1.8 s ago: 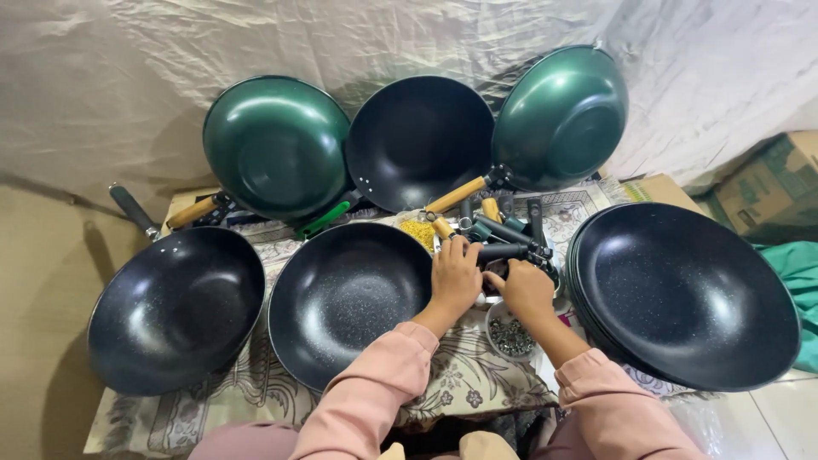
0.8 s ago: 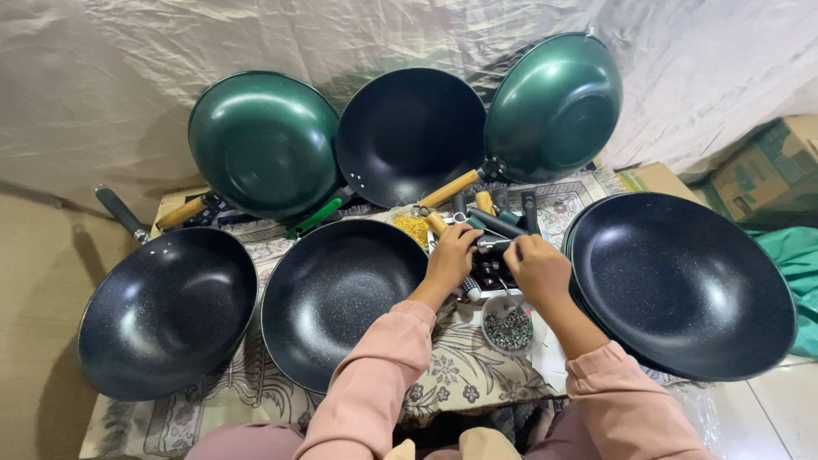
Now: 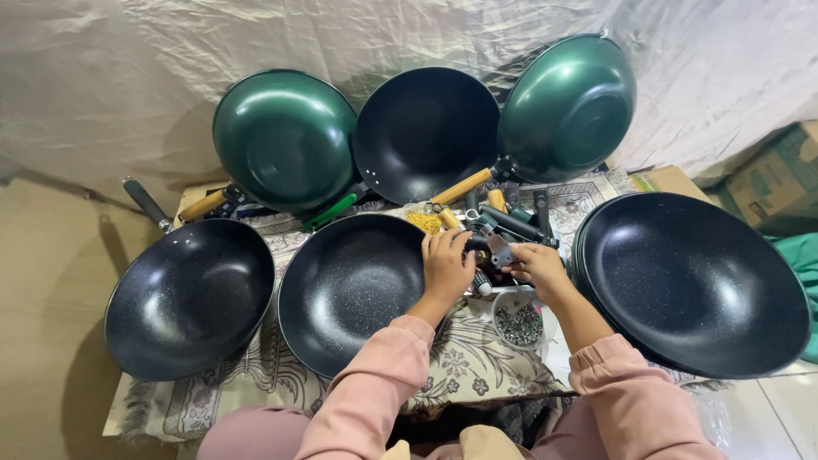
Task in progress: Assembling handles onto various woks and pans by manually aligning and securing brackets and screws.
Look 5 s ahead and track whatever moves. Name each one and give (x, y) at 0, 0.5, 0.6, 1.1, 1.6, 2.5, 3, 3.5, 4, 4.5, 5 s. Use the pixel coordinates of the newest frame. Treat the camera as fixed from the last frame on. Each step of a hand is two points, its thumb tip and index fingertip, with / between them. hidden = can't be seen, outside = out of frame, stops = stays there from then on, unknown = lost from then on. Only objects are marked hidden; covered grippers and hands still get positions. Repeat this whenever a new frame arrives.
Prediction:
handleless wok, black inside and green outside: (358, 293) (358, 293) (358, 293) (358, 293) (358, 293) (358, 293) (364, 295) (351, 283) (368, 310) stops
silver metal handle bracket: (500, 250) (476, 253) (470, 261) (441, 286) (441, 291) (449, 285) (451, 289) (444, 278) (429, 290) (411, 297) (410, 296)
left hand: (471, 254)/(470, 234) (475, 261)/(468, 254) (465, 263)/(461, 257) (440, 300)/(434, 283) (431, 295)/(431, 284) (441, 310)/(439, 286) (440, 338)/(438, 318) (409, 313)/(413, 301) (391, 293)/(400, 278) (387, 295)/(397, 268) (388, 299)/(394, 277)
right hand: (512, 246)/(509, 249) (483, 260)/(480, 254) (477, 268)/(473, 254) (445, 292)/(443, 279) (442, 279)/(443, 277) (445, 295)/(445, 291) (449, 298)/(444, 297) (437, 286)/(432, 288) (423, 285)/(420, 287) (415, 288)/(413, 285) (413, 287)/(416, 285)

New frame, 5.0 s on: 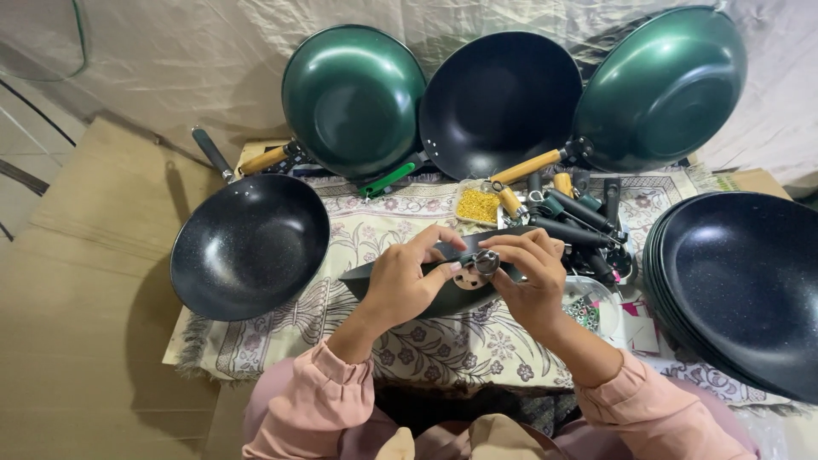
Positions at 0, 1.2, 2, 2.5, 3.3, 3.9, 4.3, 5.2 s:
left hand: (456, 268)/(464, 246) (445, 276)/(450, 247) (449, 277)/(452, 249) stops
right hand: (479, 260)/(483, 258) (479, 279)/(480, 243) (478, 274)/(480, 245) (478, 272)/(481, 244) (479, 272)/(480, 246) (478, 273)/(480, 247) stops

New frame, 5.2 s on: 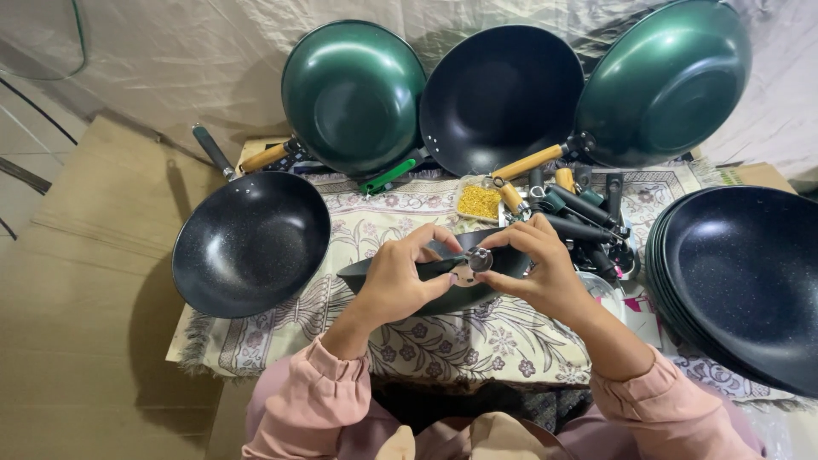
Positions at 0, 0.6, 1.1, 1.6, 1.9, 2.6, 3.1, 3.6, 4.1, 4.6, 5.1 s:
handleless wok, black inside and green outside: (435, 272) (436, 273) (437, 269) (438, 268) (438, 268) (435, 264) (438, 258) (435, 254) (435, 255) (433, 255) (429, 253)
silver metal handle bracket: (474, 266) (473, 270) (476, 272) (476, 274) (476, 273) (475, 267) (451, 248) (452, 245) (450, 246) (448, 245) (437, 240)
left hand: (454, 278)/(459, 247) (449, 275)/(461, 249) (462, 278)/(461, 256) (462, 274)/(460, 266) (463, 273)/(461, 267) (463, 268)/(460, 264) (444, 252)/(441, 249) (445, 250)/(441, 248) (443, 248)/(441, 248) (437, 249)/(435, 246) (432, 244)/(429, 243)
right hand: (477, 274)/(481, 248) (474, 279)/(484, 257) (471, 280)/(482, 259) (471, 284)/(482, 261) (471, 282)/(483, 259) (477, 272)/(480, 249) (534, 239)/(537, 223) (565, 297)/(560, 290) (560, 301)/(555, 297) (568, 295)/(565, 296) (567, 296)/(565, 298)

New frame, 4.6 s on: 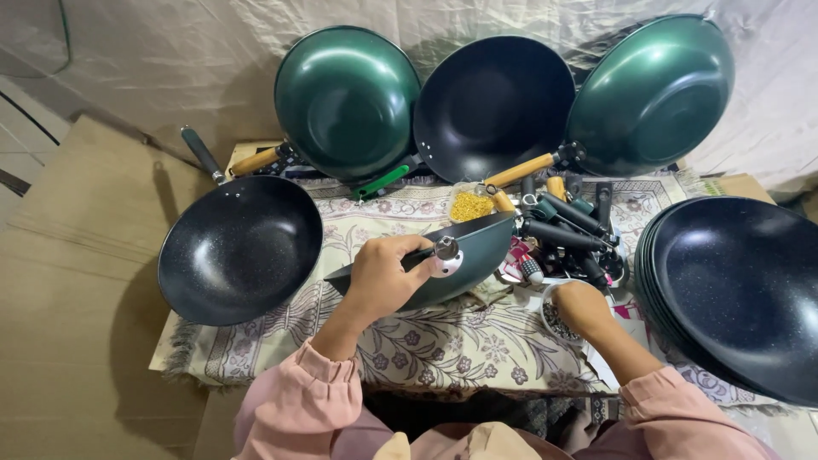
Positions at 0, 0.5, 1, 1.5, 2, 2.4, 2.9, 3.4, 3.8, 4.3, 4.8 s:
handleless wok, black inside and green outside: (432, 264) (428, 262) (427, 261) (429, 263) (428, 265) (429, 265) (429, 266) (421, 272) stops
small silver screw: hidden hidden hidden hidden (558, 307) (553, 294) (545, 272) (438, 244) hidden hidden hidden
right hand: (561, 303)/(558, 304) (560, 304)/(558, 306) (559, 303)/(558, 308) (562, 309)/(560, 311) (559, 316)/(551, 309) (558, 318)/(555, 315) (554, 276)/(544, 269) (443, 244)/(434, 241) (443, 266)/(445, 269) (445, 269)/(442, 272) (438, 274)/(441, 272)

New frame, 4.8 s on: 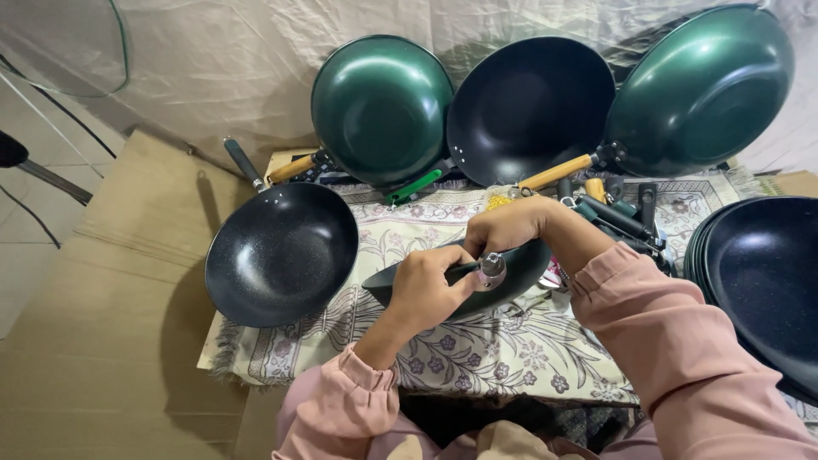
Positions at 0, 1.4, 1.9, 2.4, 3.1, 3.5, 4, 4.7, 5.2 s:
left hand: (481, 271)/(472, 274) (484, 271)/(467, 278) (480, 269)/(470, 278) (482, 273)/(470, 278) (480, 271)/(470, 278) (483, 275)/(473, 278) (482, 271)/(472, 275) (479, 264)/(466, 272) (481, 280)/(471, 258)
right hand: (477, 277)/(479, 276) (494, 284)/(494, 286) (497, 280)/(494, 279) (499, 289)/(488, 280) (474, 252)/(494, 271) (485, 280)/(480, 282) (485, 287)/(470, 283) (497, 279)/(438, 234) (492, 266)/(447, 222)

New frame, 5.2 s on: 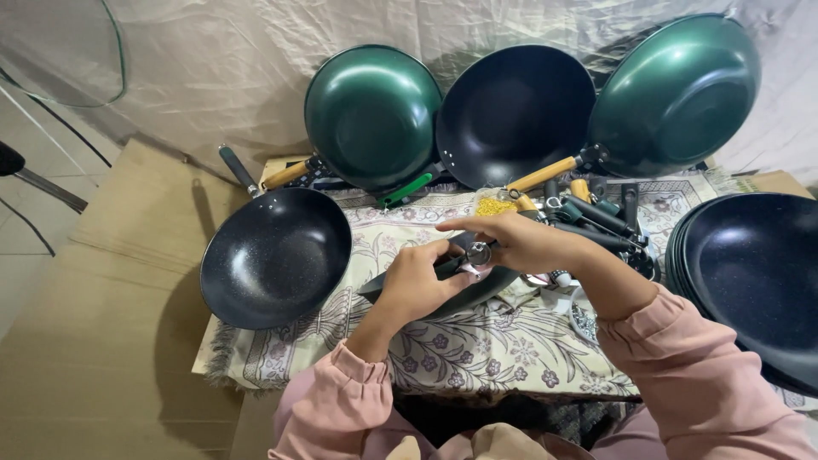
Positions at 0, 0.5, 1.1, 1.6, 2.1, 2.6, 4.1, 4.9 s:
handleless wok, black inside and green outside: (445, 275) (448, 265) (457, 257) (460, 257) (459, 253) (457, 254) (454, 246) (456, 248)
left hand: (469, 276)/(459, 255) (477, 282)/(462, 275) (473, 268)/(461, 273) (470, 261)/(457, 269) (470, 258)/(460, 268) (472, 261)/(461, 268) (477, 262)/(466, 269) (476, 265)/(469, 267)
right hand: (479, 262)/(436, 221) (497, 261)/(450, 225) (534, 236)/(538, 208) (594, 315)/(588, 317) (583, 318)/(579, 314) (582, 315)/(582, 312) (487, 264)/(484, 265) (485, 268)/(487, 264)

